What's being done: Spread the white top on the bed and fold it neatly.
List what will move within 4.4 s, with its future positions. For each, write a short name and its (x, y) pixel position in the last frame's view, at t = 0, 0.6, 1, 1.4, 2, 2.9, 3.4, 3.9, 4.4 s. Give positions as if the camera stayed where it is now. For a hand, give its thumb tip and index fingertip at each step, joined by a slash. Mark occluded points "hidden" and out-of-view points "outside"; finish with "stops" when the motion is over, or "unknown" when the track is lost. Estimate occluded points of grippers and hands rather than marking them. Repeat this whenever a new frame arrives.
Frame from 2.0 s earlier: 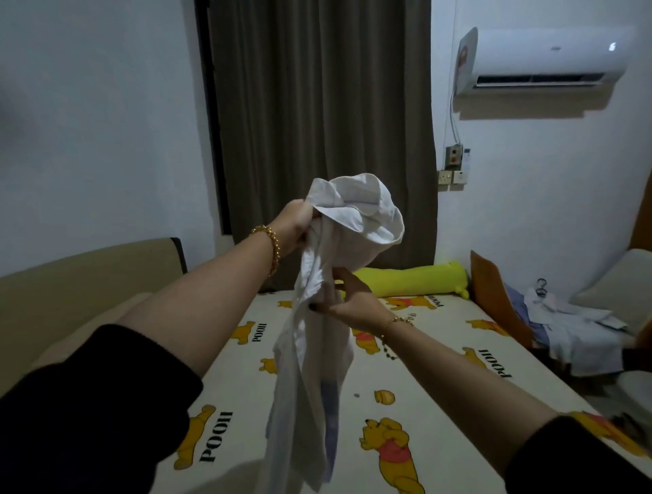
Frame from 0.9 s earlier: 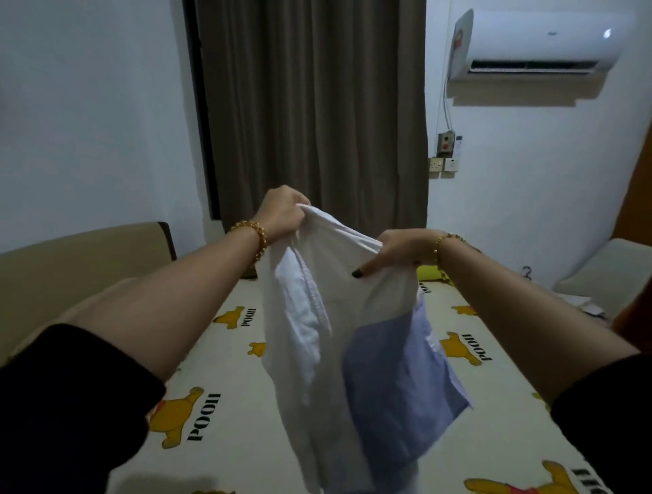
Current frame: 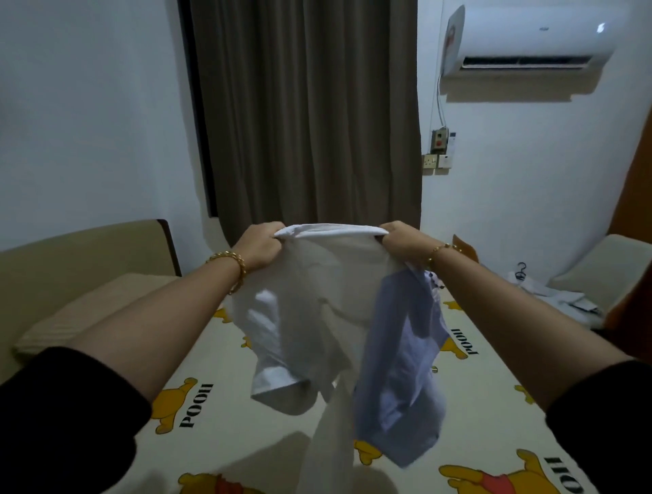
white shirt with lavender hem: (334, 321) (342, 365) (328, 376) (311, 326) (308, 212) (313, 377) (306, 441) (300, 444) (299, 436)
left hand: (273, 241)/(283, 245) (299, 290)/(301, 286) (304, 326)/(296, 331) (290, 290)/(291, 281) (275, 209)/(278, 204) (261, 441)/(268, 428) outside outside (225, 446)/(216, 461)
right hand: (376, 238)/(372, 247) (407, 288)/(409, 289) (362, 342)/(383, 341) (354, 285)/(356, 280) (344, 202)/(342, 202) (395, 430)/(389, 429) outside outside/(321, 486) (261, 415)/(253, 406)

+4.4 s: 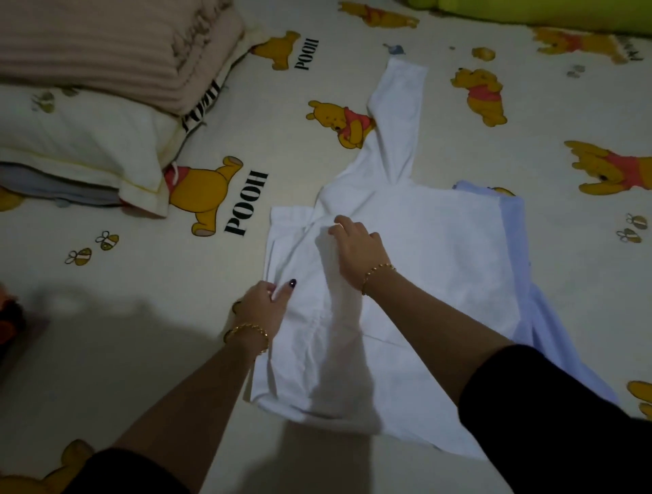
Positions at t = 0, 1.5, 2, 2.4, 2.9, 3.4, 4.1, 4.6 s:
white shirt with lavender hem: (413, 295) (371, 285) (395, 305) (390, 292) (418, 307) (430, 302) (415, 296) (418, 322)
left hand: (291, 282)/(280, 297) (458, 447)/(453, 379) (489, 442)/(460, 432) (491, 330)/(479, 333) (514, 295)/(508, 270) (536, 215)/(555, 207) (397, 453)/(383, 404) (320, 421)/(316, 411)
right hand: (348, 247)/(334, 229) (504, 331)/(539, 335) (561, 392)/(572, 410) (551, 330)/(565, 353) (529, 308)/(523, 323) (556, 297)/(561, 315) (548, 437)/(556, 430) (532, 460)/(551, 424)

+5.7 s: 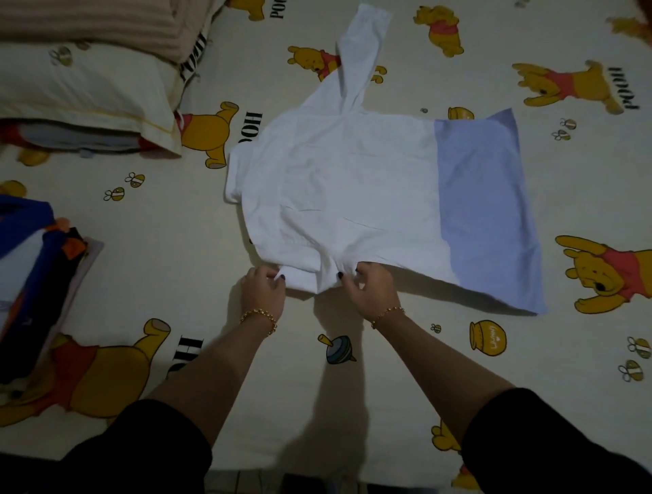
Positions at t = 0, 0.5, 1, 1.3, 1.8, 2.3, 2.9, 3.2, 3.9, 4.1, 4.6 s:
white shirt with lavender hem: (382, 199) (377, 206) (375, 208) (379, 216) (379, 214) (384, 212) (384, 212) (382, 197) (342, 190) (332, 197) (333, 233)
left hand: (278, 277)/(275, 276) (257, 307)/(260, 309) (324, 430)/(318, 422) (352, 488)/(340, 469) outside (294, 417)/(300, 412) (232, 259)/(235, 266) (249, 219)/(258, 253) (199, 211)/(196, 216) (191, 219)/(188, 225) (219, 250)/(199, 242)
right hand: (343, 274)/(362, 287) (342, 301)/(333, 301) (388, 427)/(398, 423) (420, 480)/(418, 473) outside/(451, 481) (424, 418)/(411, 414) (316, 221)/(306, 220) (286, 181)/(281, 177) (232, 151)/(229, 147) (229, 166)/(224, 159) (321, 222)/(318, 216)

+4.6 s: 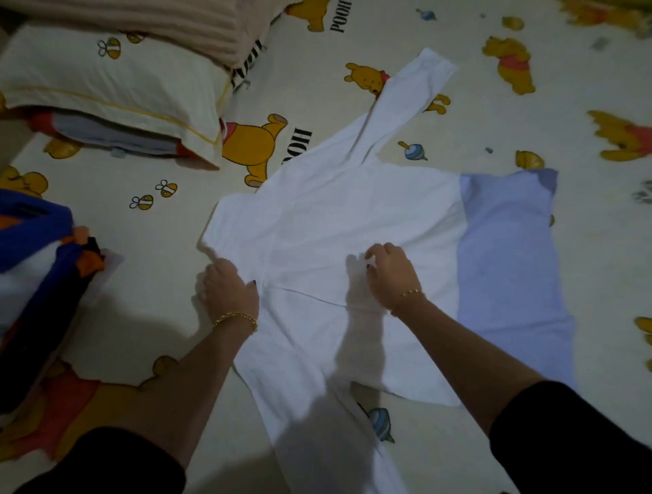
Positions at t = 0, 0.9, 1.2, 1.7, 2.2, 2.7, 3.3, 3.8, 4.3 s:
white shirt with lavender hem: (382, 280) (391, 277) (397, 280) (399, 287) (394, 276) (387, 303) (394, 274) stops
left hand: (254, 284)/(233, 273) (386, 416)/(383, 403) (386, 415)/(387, 400) (273, 455)/(314, 410) (273, 396)/(313, 361) (278, 421)/(286, 396) (301, 279)/(313, 278) (282, 263)/(287, 260) (355, 274)/(342, 272)
right hand: (374, 269)/(370, 260) (529, 452)/(513, 425) (544, 455)/(543, 427) (488, 435)/(474, 411) (498, 434)/(496, 418) (518, 489)/(508, 460) (543, 345)/(536, 321) (469, 323)/(464, 308) (378, 297)/(383, 314)

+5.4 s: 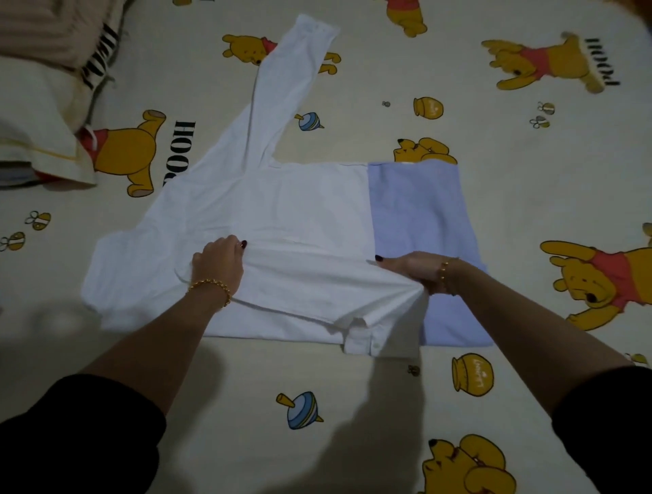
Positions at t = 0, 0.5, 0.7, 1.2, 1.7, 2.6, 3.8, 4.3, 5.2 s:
white shirt with lavender hem: (295, 253) (303, 250) (303, 248) (301, 251) (306, 251) (289, 256) (306, 328) (309, 350) (313, 332)
left hand: (238, 241)/(233, 253) (299, 299)/(288, 254) (272, 293)/(287, 256) (229, 301)/(268, 265) (175, 312)/(173, 294) (136, 291)/(149, 285) (183, 429)/(230, 372) (208, 405)/(239, 383) (272, 265)/(279, 228)
right hand: (368, 262)/(382, 282) (386, 292)/(401, 245) (417, 300)/(423, 264) (444, 330)/(435, 284) (311, 298)/(302, 263) (281, 301)/(265, 264) (455, 424)/(443, 377) (444, 387)/(441, 372) (414, 264)/(419, 235)

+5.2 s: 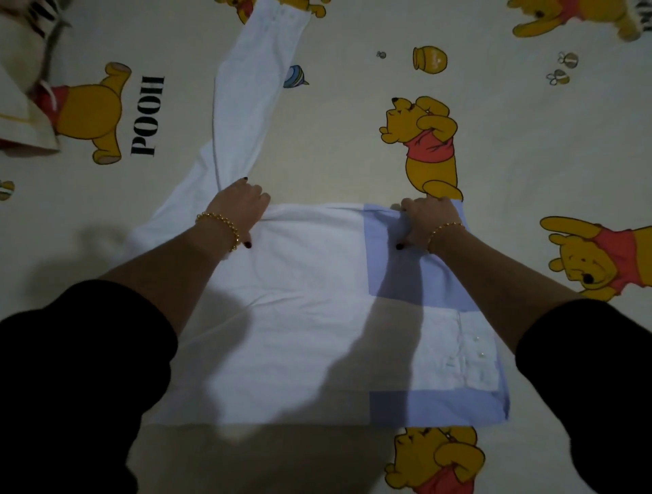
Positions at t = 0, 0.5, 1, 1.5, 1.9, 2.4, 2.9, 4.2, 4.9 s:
white shirt with lavender hem: (290, 311) (280, 349) (282, 368) (286, 358) (282, 359) (288, 367) (288, 357) (245, 350) (246, 372)
left hand: (247, 240)/(255, 201) (249, 308)/(259, 284) (290, 334)/(281, 322) (314, 291)/(318, 291) (335, 297)/(329, 286) (358, 297)/(353, 304) (359, 300)/(355, 268) (142, 285)/(145, 261) (228, 323)/(237, 303)
right hand: (400, 241)/(408, 209) (431, 305)/(442, 294) (414, 337)/(430, 328) (361, 307)/(369, 294) (433, 298)/(432, 276) (418, 337)/(425, 302) (498, 297)/(501, 282) (203, 240)/(171, 213) (249, 297)/(254, 296)

